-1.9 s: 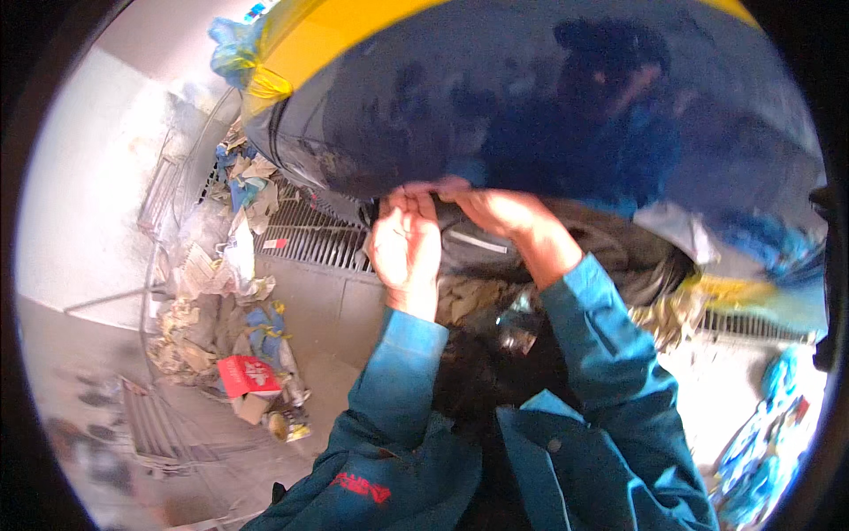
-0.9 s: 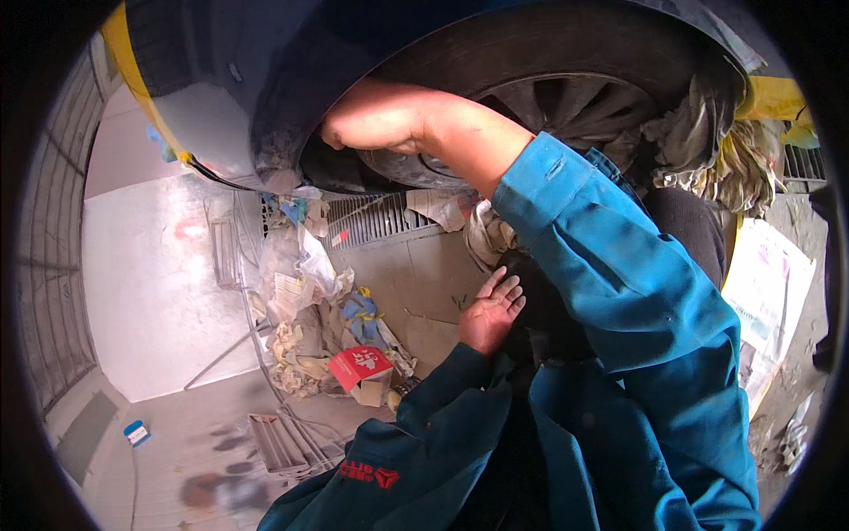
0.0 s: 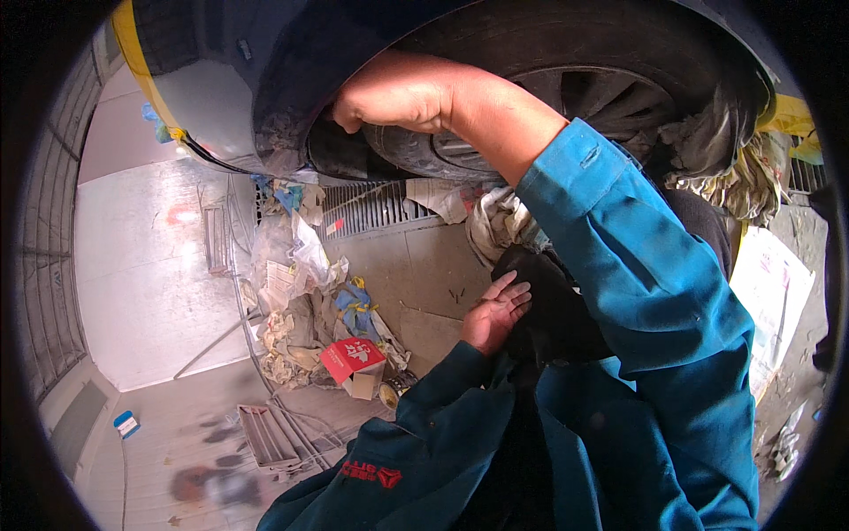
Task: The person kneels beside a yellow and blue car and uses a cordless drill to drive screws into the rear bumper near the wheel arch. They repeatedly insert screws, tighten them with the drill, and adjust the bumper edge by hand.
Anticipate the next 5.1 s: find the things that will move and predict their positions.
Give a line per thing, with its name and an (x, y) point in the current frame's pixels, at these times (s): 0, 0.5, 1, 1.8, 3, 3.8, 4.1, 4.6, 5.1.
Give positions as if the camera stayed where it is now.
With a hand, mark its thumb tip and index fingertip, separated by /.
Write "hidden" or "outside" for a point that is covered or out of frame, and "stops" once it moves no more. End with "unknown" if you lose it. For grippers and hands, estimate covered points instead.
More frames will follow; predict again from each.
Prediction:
teal cordless drill: (531, 256) (531, 256) (531, 256) (598, 246) (527, 227) (537, 225) (528, 217) (490, 182) (476, 177)
small dark screw: hidden hidden hidden hidden hidden (380, 195) (374, 188) (329, 143) (315, 149)
left hand: (501, 301)/(514, 274) (503, 299)/(517, 275) (479, 295)/(488, 281) (474, 299)/(470, 294) (397, 219)/(402, 208) (381, 205)/(388, 190) (386, 197)/(393, 181) (340, 149)/(351, 133) (327, 151)/(335, 137)
right hand: (349, 129)/(353, 123) (349, 126)/(335, 124) (377, 137)/(336, 106) (593, 257)/(597, 237) (505, 262)/(507, 230) (513, 265)/(505, 248) (510, 256)/(502, 244) (465, 213)/(450, 216) (452, 208)/(437, 211)

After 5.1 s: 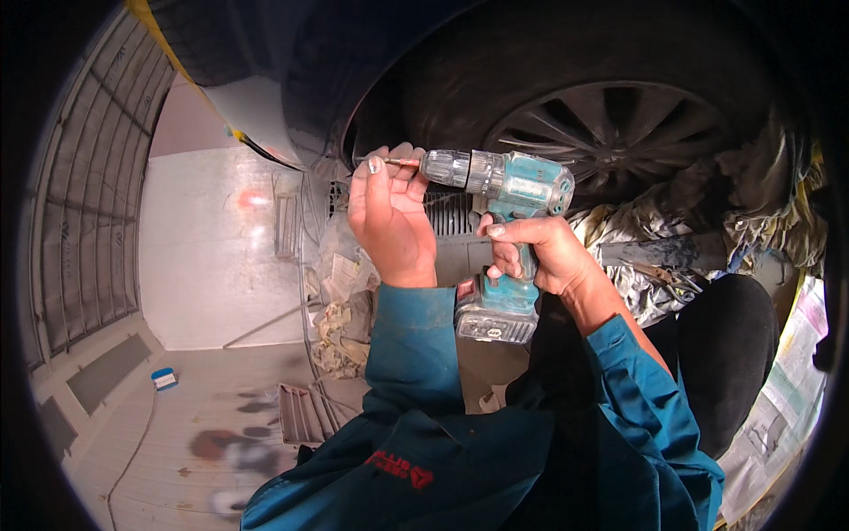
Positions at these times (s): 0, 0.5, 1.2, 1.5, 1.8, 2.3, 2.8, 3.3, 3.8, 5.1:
left hand: (373, 163)/(384, 149) (368, 161)/(378, 142) (365, 158)/(376, 133) (383, 161)/(402, 138) (470, 189)/(481, 184) (482, 178)/(494, 199) stops

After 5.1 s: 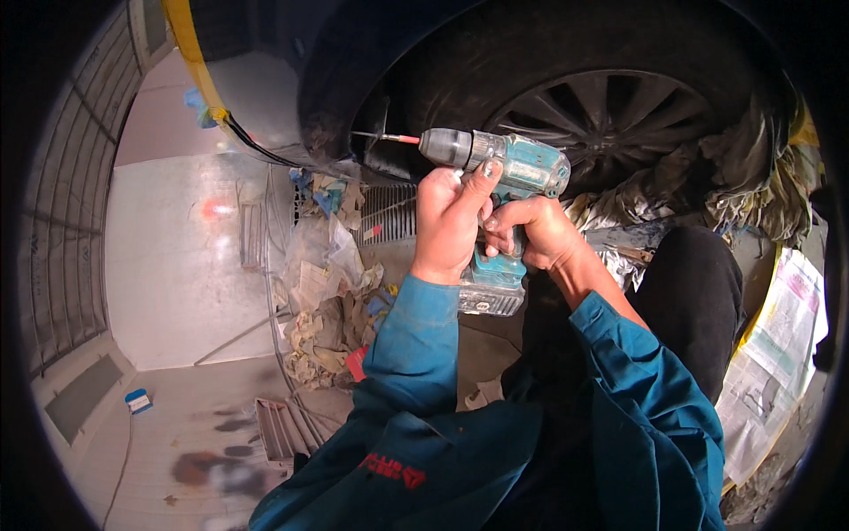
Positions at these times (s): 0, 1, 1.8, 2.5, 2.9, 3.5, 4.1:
teal cordless drill: (511, 175) (505, 175) (501, 170) (500, 166) (496, 167) (509, 173) (580, 198)
left hand: (493, 163)/(501, 184) (487, 161)/(495, 176) (475, 156)/(485, 175) (461, 167)/(478, 163) (411, 163)/(422, 147) (403, 149)/(397, 127) (397, 125)/(380, 108)
right hand: (493, 219)/(486, 215) (487, 220)/(482, 211) (482, 216)/(477, 207) (485, 212)/(474, 195) (477, 206)/(463, 189) (492, 211)/(483, 193) (563, 236)/(558, 216)

